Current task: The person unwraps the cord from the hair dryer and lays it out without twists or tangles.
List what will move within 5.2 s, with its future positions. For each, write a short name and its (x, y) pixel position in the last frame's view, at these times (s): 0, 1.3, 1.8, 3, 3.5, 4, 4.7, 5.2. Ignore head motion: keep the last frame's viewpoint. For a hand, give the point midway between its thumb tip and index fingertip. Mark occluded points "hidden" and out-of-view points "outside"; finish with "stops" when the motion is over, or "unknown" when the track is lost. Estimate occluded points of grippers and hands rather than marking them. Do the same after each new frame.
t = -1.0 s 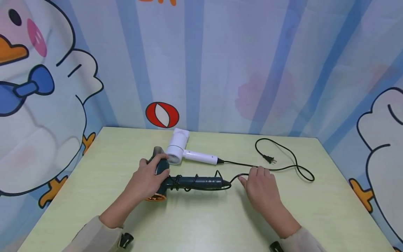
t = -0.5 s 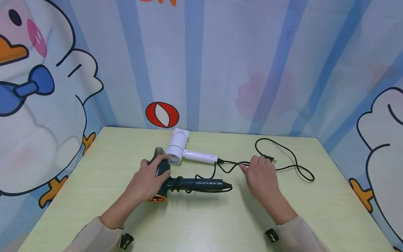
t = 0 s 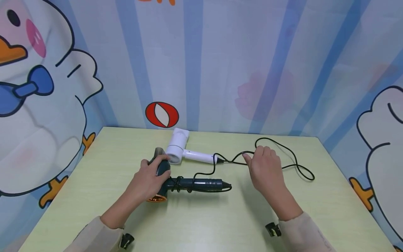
black power cord of the dark teal hair dryer: (217, 157) (218, 163) (217, 189) (210, 204) (215, 198) (225, 193) (229, 181) (230, 178)
right hand: (247, 157) (253, 166) (257, 177) (256, 184) (268, 185) (284, 189) (293, 185) (293, 189)

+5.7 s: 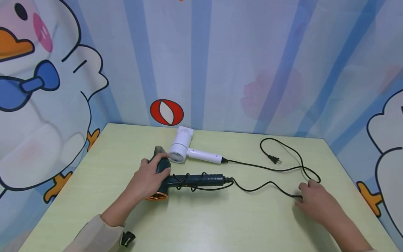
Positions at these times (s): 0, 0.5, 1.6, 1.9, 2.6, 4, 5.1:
black power cord of the dark teal hair dryer: (234, 181) (234, 181) (235, 180) (234, 179) (234, 177) (225, 170) (228, 174)
right hand: (290, 190) (262, 175) (236, 180) (238, 179) (239, 177) (241, 164) (248, 165)

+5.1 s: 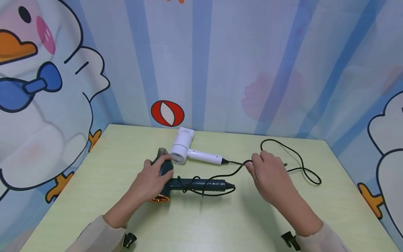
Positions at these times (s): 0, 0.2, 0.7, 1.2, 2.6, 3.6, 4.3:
black power cord of the dark teal hair dryer: (228, 175) (228, 178) (227, 192) (226, 200) (226, 194) (226, 188) (233, 181)
right hand: (248, 166) (249, 169) (247, 183) (244, 192) (241, 189) (240, 184) (242, 179)

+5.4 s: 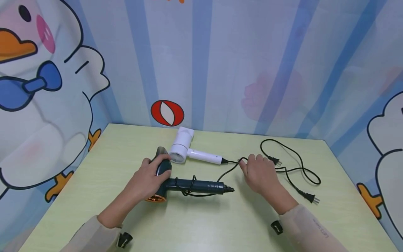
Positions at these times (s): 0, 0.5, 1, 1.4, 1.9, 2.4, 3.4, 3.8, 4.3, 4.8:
dark teal hair dryer: (177, 184) (177, 184) (176, 185) (176, 185) (175, 184) (174, 182) (172, 178) stops
black power cord of the dark teal hair dryer: (225, 174) (225, 174) (225, 171) (224, 169) (223, 173) (223, 183) (218, 200) (215, 203) (212, 204) (209, 207)
left hand: (173, 161) (172, 161) (173, 162) (172, 162) (171, 161) (170, 160) (166, 157) (164, 155) stops
right hand: (243, 163) (243, 160) (243, 155) (244, 153) (250, 155) (255, 157) (253, 174) (250, 180) (247, 184) (245, 185)

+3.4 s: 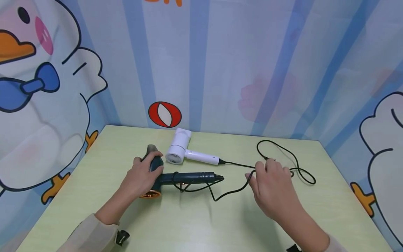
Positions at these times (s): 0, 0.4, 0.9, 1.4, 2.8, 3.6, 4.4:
black power cord of the dark teal hair dryer: (215, 200) (212, 203) (209, 204) (207, 207) (208, 201) (215, 186) (221, 177)
right hand: (250, 174) (247, 180) (244, 184) (242, 185) (240, 175) (242, 166) (242, 161)

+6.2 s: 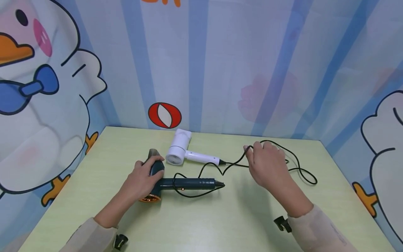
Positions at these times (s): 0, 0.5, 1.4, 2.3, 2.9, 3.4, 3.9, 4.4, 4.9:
dark teal hair dryer: (169, 183) (169, 182) (168, 182) (165, 178) (164, 179) (164, 178) (163, 178) (161, 179) (151, 181)
black power cord of the dark teal hair dryer: (216, 167) (215, 162) (214, 161) (215, 187) (218, 188) (223, 195) (230, 212) (232, 217) (239, 221)
left hand: (166, 162) (165, 162) (164, 161) (161, 158) (160, 158) (160, 159) (159, 159) (158, 159) (151, 160)
right hand: (247, 152) (249, 154) (252, 155) (249, 178) (259, 177) (271, 195) (274, 226) (279, 231) (298, 238)

